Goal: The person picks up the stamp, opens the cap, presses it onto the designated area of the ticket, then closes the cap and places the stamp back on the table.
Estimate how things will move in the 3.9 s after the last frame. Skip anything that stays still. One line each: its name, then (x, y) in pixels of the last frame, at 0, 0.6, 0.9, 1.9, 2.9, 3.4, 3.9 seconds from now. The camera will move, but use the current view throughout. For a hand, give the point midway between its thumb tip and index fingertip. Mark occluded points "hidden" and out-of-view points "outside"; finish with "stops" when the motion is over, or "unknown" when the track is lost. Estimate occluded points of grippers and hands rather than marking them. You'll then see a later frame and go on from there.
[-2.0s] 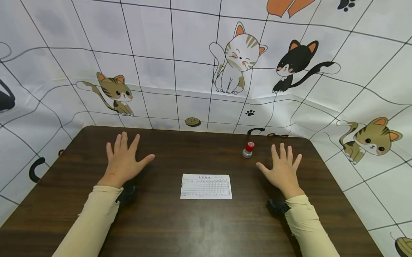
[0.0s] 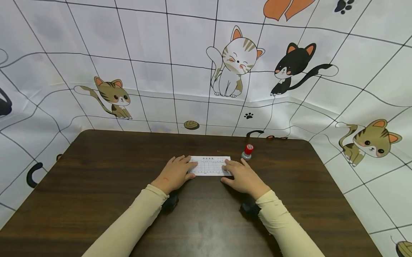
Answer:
right hand: (220, 173) (220, 174) (226, 168) (245, 150) (248, 155) stops

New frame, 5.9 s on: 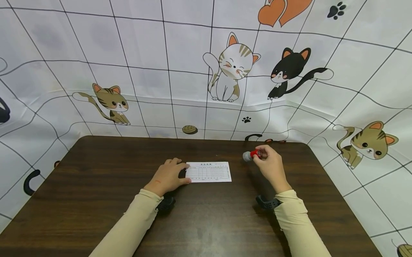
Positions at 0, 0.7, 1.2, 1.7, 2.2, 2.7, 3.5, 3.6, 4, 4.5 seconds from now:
red and grey stamp: (253, 154) (253, 154) (253, 153) (252, 154) (251, 152) (245, 150) (237, 149) (236, 149) (230, 151) (224, 153)
translucent round stamp cap: (246, 156) (246, 156) (246, 156) (245, 156) (243, 154) (237, 152) (229, 150) (227, 151) (222, 152) (214, 154)
left hand: (188, 172) (188, 172) (188, 173) (189, 172) (189, 172) (189, 171) (189, 155) (190, 153) (193, 149) (197, 150)
right hand: (253, 152) (252, 151) (252, 151) (251, 151) (249, 149) (243, 147) (236, 148) (235, 148) (230, 150) (224, 154)

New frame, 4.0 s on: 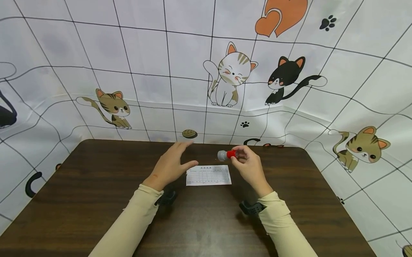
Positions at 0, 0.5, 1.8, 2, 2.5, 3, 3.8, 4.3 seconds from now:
red and grey stamp: (229, 154) (223, 157) (215, 162) stops
translucent round stamp cap: (221, 156) (214, 157) (204, 162) stops
left hand: (193, 152) (197, 153) (203, 163) stops
right hand: (229, 154) (223, 157) (215, 164) stops

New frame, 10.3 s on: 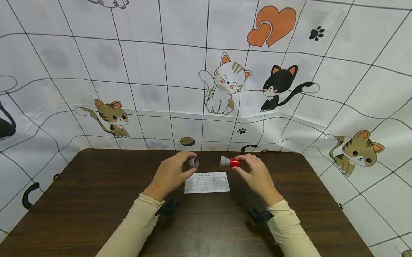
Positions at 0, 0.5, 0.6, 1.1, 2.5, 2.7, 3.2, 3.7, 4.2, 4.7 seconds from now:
red and grey stamp: (231, 162) (240, 161) (241, 162) (246, 163) (247, 167) (246, 168) (246, 170) stops
translucent round stamp cap: (194, 163) (183, 158) (179, 159) (169, 162) (168, 169) stops
left hand: (193, 163) (182, 159) (179, 159) (169, 161) (167, 168) (171, 166) (188, 176) (190, 182) (193, 185) (196, 187)
right hand: (232, 164) (240, 162) (241, 163) (246, 165) (247, 169) (247, 170) (245, 172) stops

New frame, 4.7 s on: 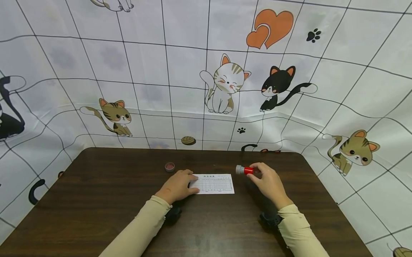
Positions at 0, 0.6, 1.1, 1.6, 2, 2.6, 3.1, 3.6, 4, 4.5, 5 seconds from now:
red and grey stamp: (246, 171) (246, 171) (246, 171) (241, 168) (237, 170) (232, 172) (229, 176) (230, 178) stops
right hand: (246, 172) (246, 173) (246, 172) (241, 169) (236, 167) (232, 169) (228, 172) (226, 175) stops

